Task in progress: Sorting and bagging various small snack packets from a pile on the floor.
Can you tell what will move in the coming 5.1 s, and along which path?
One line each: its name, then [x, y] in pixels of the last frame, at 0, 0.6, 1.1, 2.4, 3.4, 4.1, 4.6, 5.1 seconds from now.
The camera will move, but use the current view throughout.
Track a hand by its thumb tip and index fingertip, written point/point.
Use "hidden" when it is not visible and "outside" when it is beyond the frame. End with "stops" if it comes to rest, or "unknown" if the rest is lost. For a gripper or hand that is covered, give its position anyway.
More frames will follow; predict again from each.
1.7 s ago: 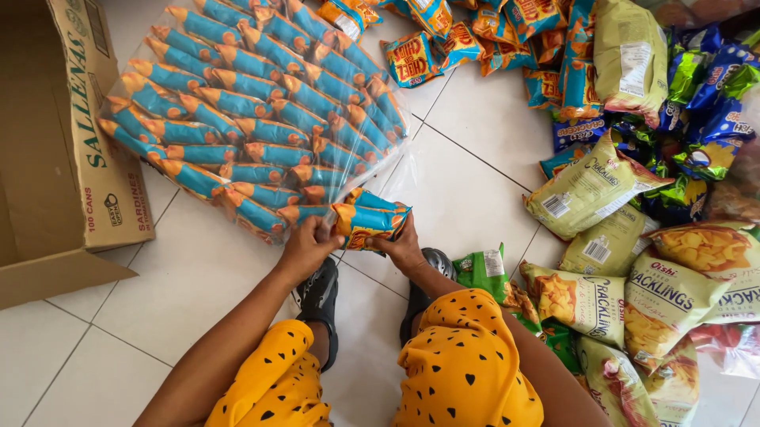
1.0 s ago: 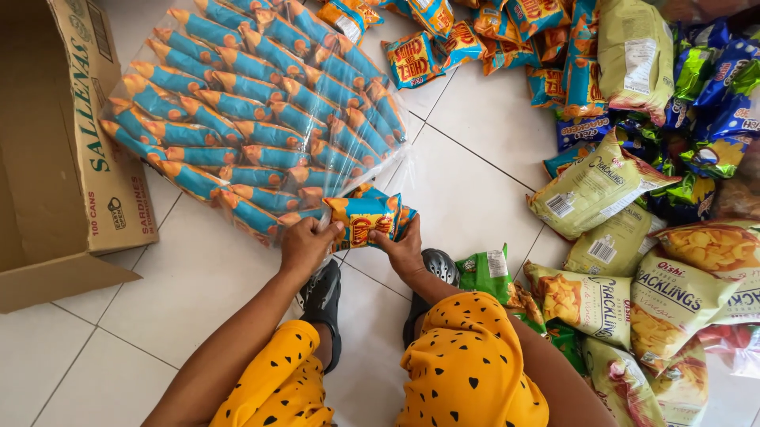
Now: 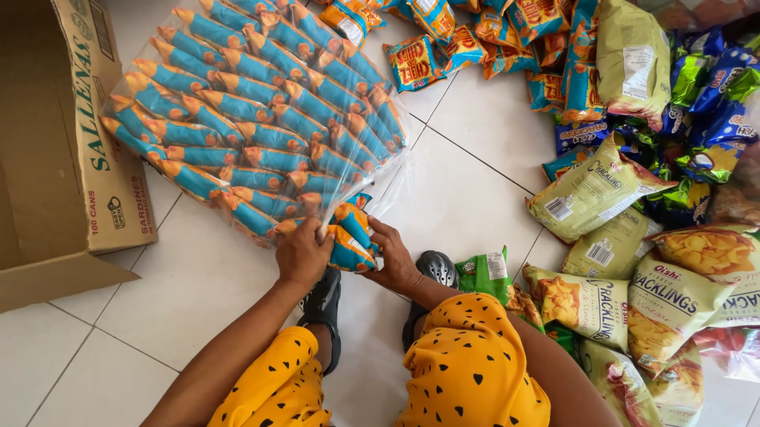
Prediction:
bunch of blue-orange Cheez Chips packets: [353, 237] [366, 240] [364, 247] [305, 224] [296, 209] stops
blue-orange Cheez Chips packet: hidden hidden [328, 168] [328, 168] [328, 168] [328, 168] [349, 191] [388, 200]
left hand: [335, 232]/[321, 235] [341, 247]/[331, 237] [350, 241]/[346, 238] [328, 258]/[324, 252] [329, 232]/[324, 230] [344, 230]/[334, 234] [345, 239]/[338, 235] [338, 240]/[331, 235]
right hand: [357, 269]/[367, 234] [382, 249]/[383, 225] [364, 203]/[370, 186] [328, 236]/[328, 223] [371, 201]/[372, 190] [362, 184]/[366, 173] [386, 201]/[373, 179] [409, 199]/[399, 189]

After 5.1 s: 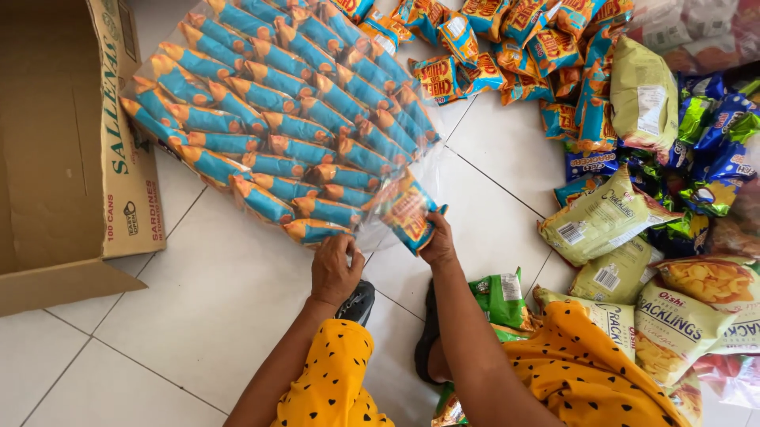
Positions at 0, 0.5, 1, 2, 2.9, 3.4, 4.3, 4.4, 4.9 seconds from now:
large clear bag of blue-orange snack packets: [280, 121] [284, 116] [273, 128] [272, 137] [280, 136] [275, 138] [275, 136] [276, 136] [285, 136]
blue-orange Cheez Chips packet: [410, 212] [388, 237] [350, 246] [326, 274] [304, 256] [293, 255] [269, 246] stops
left hand: [360, 249]/[353, 245] [355, 246]/[353, 236] [321, 263]/[310, 257] [263, 254]/[218, 257] [294, 277]/[286, 269] [286, 279]/[283, 277] [331, 298]/[325, 296] [325, 299]/[321, 296] [292, 270]/[234, 256]
right hand: [427, 211]/[415, 201] [400, 233]/[390, 212] [355, 253]/[347, 235] [340, 274]/[322, 270] [313, 276]/[310, 268] [301, 274]/[299, 255] [278, 260]/[272, 235] [274, 261]/[273, 230] [297, 246]/[302, 239]

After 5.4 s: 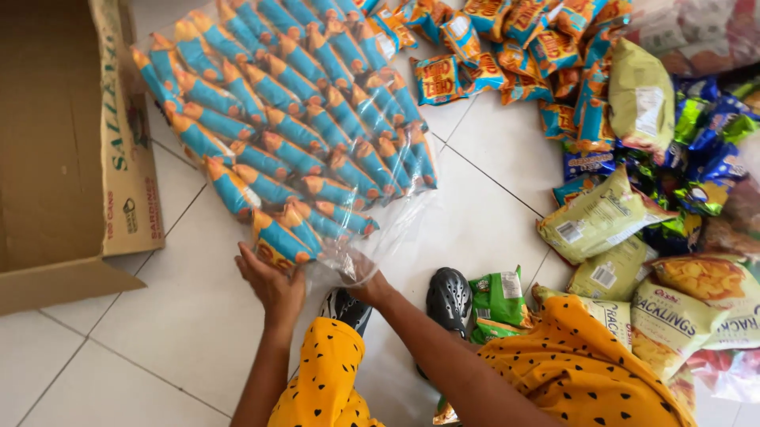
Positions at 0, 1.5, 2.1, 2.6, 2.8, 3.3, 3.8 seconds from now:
large clear bag of blue-orange snack packets: [291, 128] [295, 118] [291, 114] [300, 117] [305, 102] [306, 101] [294, 111]
blue-orange Cheez Chips packet: [280, 241] [295, 246] stops
left hand: [302, 262]/[246, 245] [369, 270]/[376, 246] [355, 255]/[359, 243] [386, 258]/[375, 242] [396, 258]/[393, 245] [409, 264]/[409, 252] [398, 257]/[398, 247]
right hand: [338, 270]/[324, 253] [385, 264]/[375, 232] [413, 204]/[437, 204] [434, 195]/[445, 193] [432, 216]/[428, 216] [353, 228]/[367, 210] [352, 228]/[353, 196]

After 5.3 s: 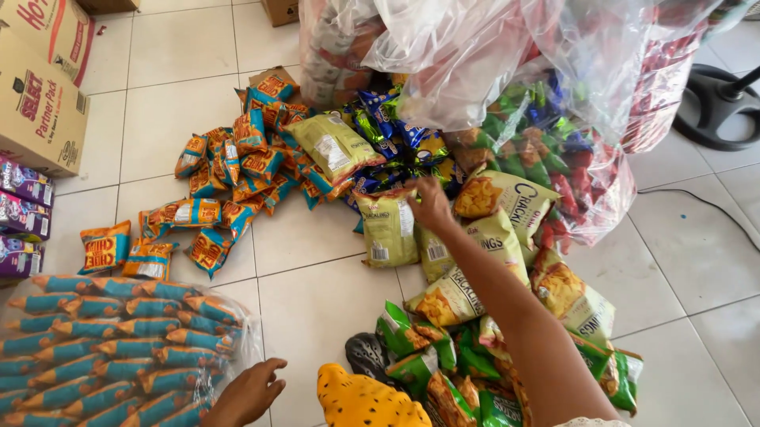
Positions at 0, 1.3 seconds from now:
empty translucent plastic bag: [457, 59] [452, 114]
right hand: [406, 197]/[407, 183] [486, 132]/[484, 125]

